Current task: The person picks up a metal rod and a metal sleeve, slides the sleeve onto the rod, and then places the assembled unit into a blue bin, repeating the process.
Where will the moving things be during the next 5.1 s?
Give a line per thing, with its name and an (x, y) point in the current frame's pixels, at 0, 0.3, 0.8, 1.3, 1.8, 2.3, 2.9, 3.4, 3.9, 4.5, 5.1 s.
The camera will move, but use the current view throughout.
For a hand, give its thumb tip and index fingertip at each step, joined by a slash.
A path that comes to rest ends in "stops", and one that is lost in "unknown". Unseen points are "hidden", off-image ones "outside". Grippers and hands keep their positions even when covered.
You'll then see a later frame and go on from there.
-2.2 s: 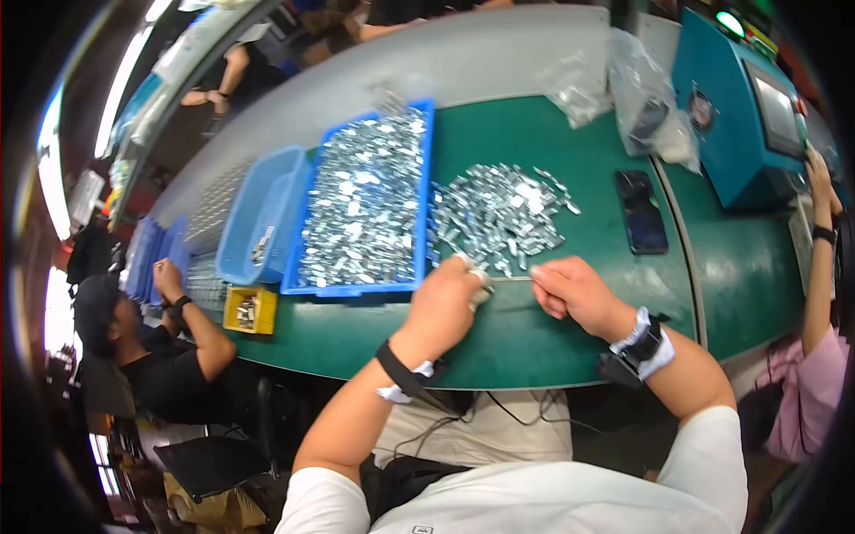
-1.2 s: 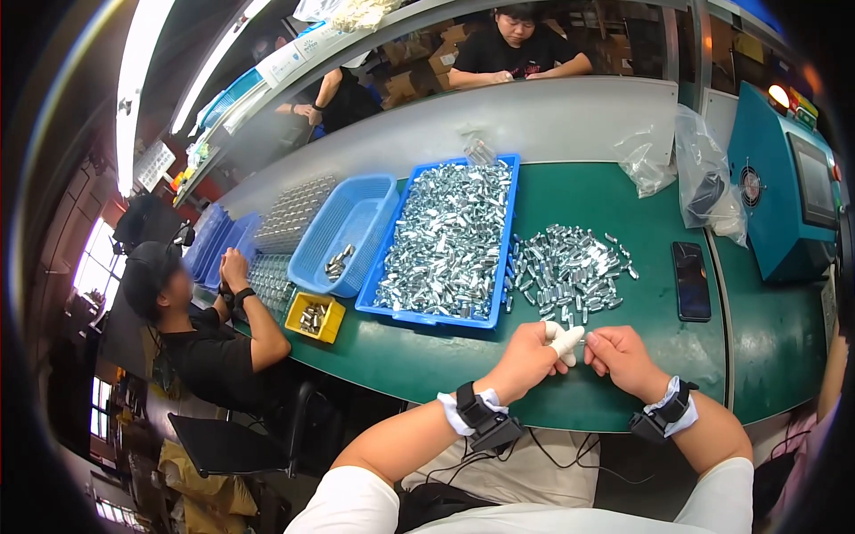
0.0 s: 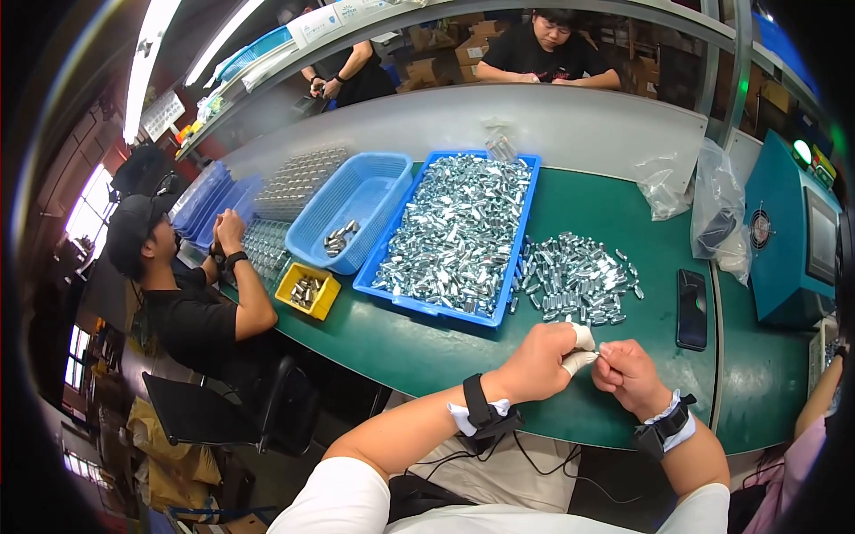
thin metal rod: (594, 352) (596, 350) (596, 337) (601, 331) (599, 333) (593, 338) (597, 334) (584, 328) (579, 353) (586, 355) (585, 347)
small metal sleeve: hidden hidden hidden hidden (560, 317) (570, 327) (578, 333) (560, 322) (560, 349) (576, 351) (574, 345)
left hand: (587, 356)/(590, 347) (589, 356)/(596, 342) (488, 280)/(484, 269) (553, 340)/(557, 321) (562, 323)/(562, 313) (570, 325)/(574, 314) (570, 327)/(567, 319) (548, 313)/(555, 311) (552, 351)/(571, 339) (581, 363)/(590, 339) (571, 341)/(570, 335)
right hand: (605, 344)/(608, 374) (609, 340)/(612, 371) (612, 332)/(612, 363) (617, 326)/(618, 356) (617, 328)/(617, 359) (611, 331)/(610, 360) (612, 332)/(616, 361) (605, 324)/(601, 356) (598, 347)/(598, 377) (590, 354)/(590, 382) (598, 337)/(598, 366)

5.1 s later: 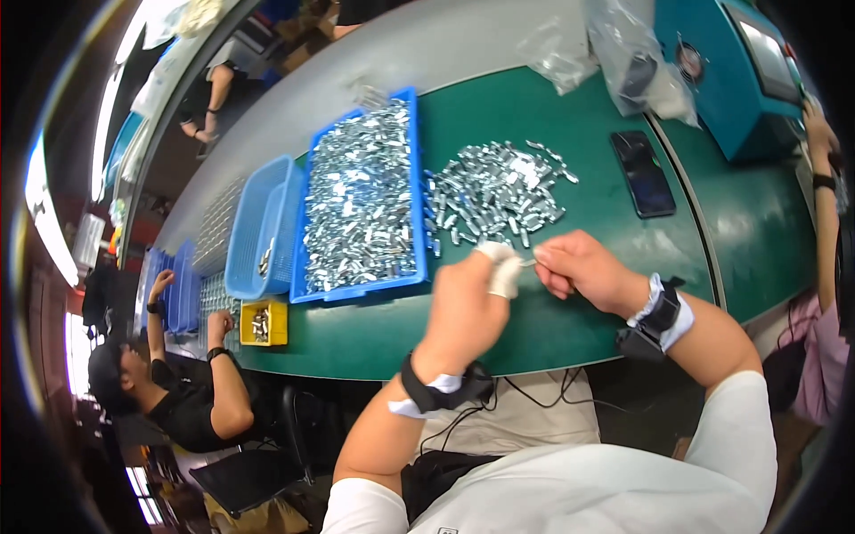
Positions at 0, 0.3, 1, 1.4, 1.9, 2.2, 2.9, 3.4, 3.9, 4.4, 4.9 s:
thin metal rod: (528, 263) (527, 243) (530, 253) (529, 255) (530, 260) (538, 262) (531, 279) (514, 280) (515, 274) (516, 281) (518, 282)
small metal sleeve: hidden hidden (474, 242) (500, 264) (504, 264) (525, 267) (517, 283) hidden hidden hidden hidden
left hand: (508, 264)/(506, 257) (421, 225)/(400, 202) (453, 244)/(460, 229) (498, 266)/(508, 262) (501, 268)/(505, 256) (534, 270)/(527, 268) (530, 287)/(524, 279) (378, 257)/(379, 253) (391, 245)/(388, 207) (341, 214)/(338, 191) (345, 235)/(327, 212)
right hand: (537, 248)/(552, 279) (547, 226)/(562, 265) (551, 242)/(566, 272) (547, 243)/(562, 275) (546, 251)/(562, 280) (544, 260)/(561, 290) (542, 268)/(556, 300) (536, 275)/(552, 302) (536, 267)/(552, 296) (534, 272)/(550, 301) (537, 275)/(551, 303)

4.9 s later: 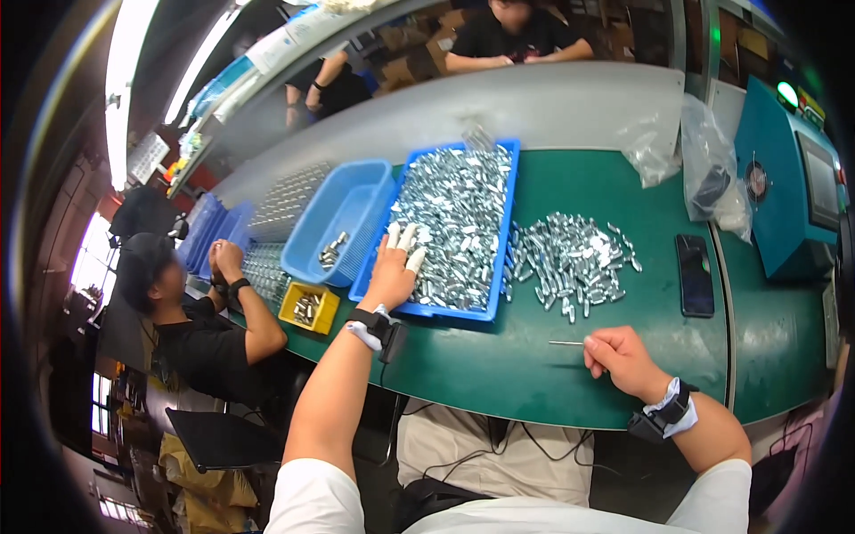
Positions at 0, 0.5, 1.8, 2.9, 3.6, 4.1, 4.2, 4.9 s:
thin metal rod: (569, 343) (573, 332) (572, 332) (570, 319) (573, 337) (570, 344) (573, 343) (587, 339)
small metal sleeve: hidden hidden hidden (516, 281) (552, 337) (556, 344) (557, 343) (574, 338)
left hand: (416, 254)/(406, 226) (401, 252)/(396, 234) (438, 204)/(433, 184) (508, 287)/(515, 280) (550, 341)/(557, 330) (556, 345)/(561, 337) (562, 347)/(567, 342) (586, 343)/(583, 342)
right hand: (588, 341)/(591, 368) (593, 332)/(593, 359) (593, 328)/(593, 359) (590, 317)/(592, 348) (590, 332)/(594, 360) (587, 340)/(592, 363) (587, 340)/(593, 365) (595, 329)/(596, 356)

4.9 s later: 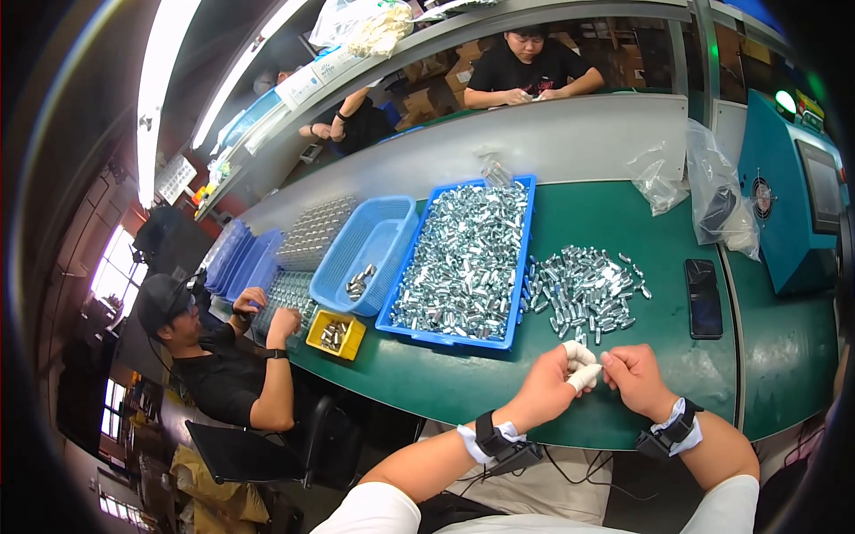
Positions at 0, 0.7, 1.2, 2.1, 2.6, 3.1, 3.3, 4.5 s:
thin metal rod: (598, 366) (596, 353) (593, 347) (597, 353) (599, 349) (602, 355) (606, 353) (593, 346)
small metal sleeve: hidden hidden hidden (575, 351) (578, 348) (589, 359) (594, 354) hidden
left hand: (597, 370)/(594, 369) (565, 350)/(563, 345) (491, 307)/(487, 288) (571, 350)/(577, 334) (572, 350)/(577, 341) (599, 361)/(591, 369) (605, 358)/(598, 354) (560, 344)/(567, 327)
right hand: (606, 356)/(607, 382) (612, 344)/(615, 374) (611, 333)/(614, 365) (616, 338)/(617, 368) (619, 334)/(618, 365) (608, 350)/(610, 379) (612, 345)/(615, 377) (613, 338)/(611, 367)

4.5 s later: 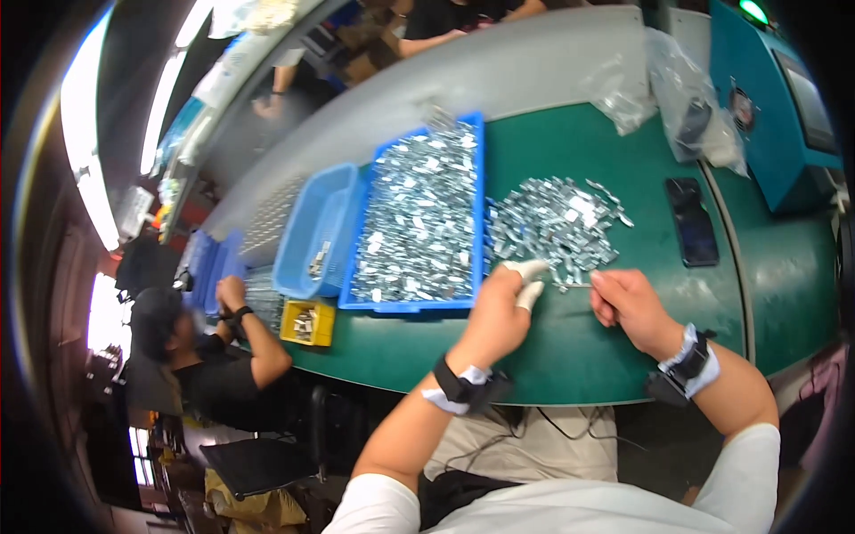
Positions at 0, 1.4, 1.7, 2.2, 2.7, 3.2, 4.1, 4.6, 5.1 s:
thin metal rod: (576, 286) (570, 314) (565, 309) (564, 290) (575, 286) (567, 303) (572, 306) (585, 300) (582, 279)
small metal sleeve: (541, 278) (557, 315) (546, 310) hidden hidden hidden hidden hidden hidden
small metal sleeve: hidden hidden hidden hidden (540, 301) (545, 304) (562, 309) (571, 303) hidden
left hand: (539, 288)/(543, 268) (565, 316)/(562, 310) (549, 300)/(545, 306) (522, 266)/(524, 251) (534, 299)/(537, 288) (534, 304)/(538, 293) (566, 315)/(562, 306) (583, 307)/(578, 299) (470, 265)/(466, 260)
right hand: (597, 273)/(600, 307) (577, 311)/(586, 341) (583, 307)/(590, 333) (587, 286)/(591, 319) (595, 284)/(598, 317) (587, 296)/(593, 325) (584, 297)/(594, 329) (594, 287)/(604, 323) (602, 268)/(606, 306)

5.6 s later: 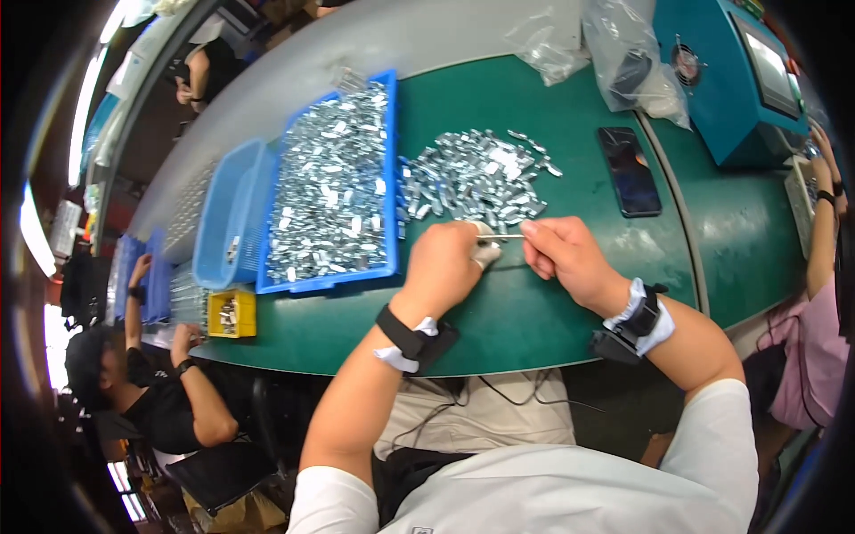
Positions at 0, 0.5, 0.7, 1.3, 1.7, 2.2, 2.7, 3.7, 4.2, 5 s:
thin metal rod: (502, 236) (503, 253) (502, 251) (503, 246) (513, 265) (507, 263) (496, 250) (494, 260) stops
small metal sleeve: (484, 246) (477, 257) (474, 253) (474, 253) (497, 270) (491, 266) hidden hidden hidden hidden
left hand: (488, 257)/(484, 238) (466, 256)/(466, 244) (467, 253)/(466, 243) (476, 256)/(474, 250) (511, 276)/(505, 280) (493, 263)/(488, 264) (417, 229)/(424, 216) (465, 270)/(468, 263) (475, 272)/(476, 267) (461, 265)/(461, 262)
right hand: (526, 223)/(533, 264) (523, 239)/(533, 276) (522, 241)/(531, 276) (525, 239)/(530, 273) (517, 259)/(529, 289) (516, 251)/(534, 287) (516, 235)/(529, 272) (516, 251)/(527, 286) (513, 257)/(526, 289) (518, 252)/(533, 287)

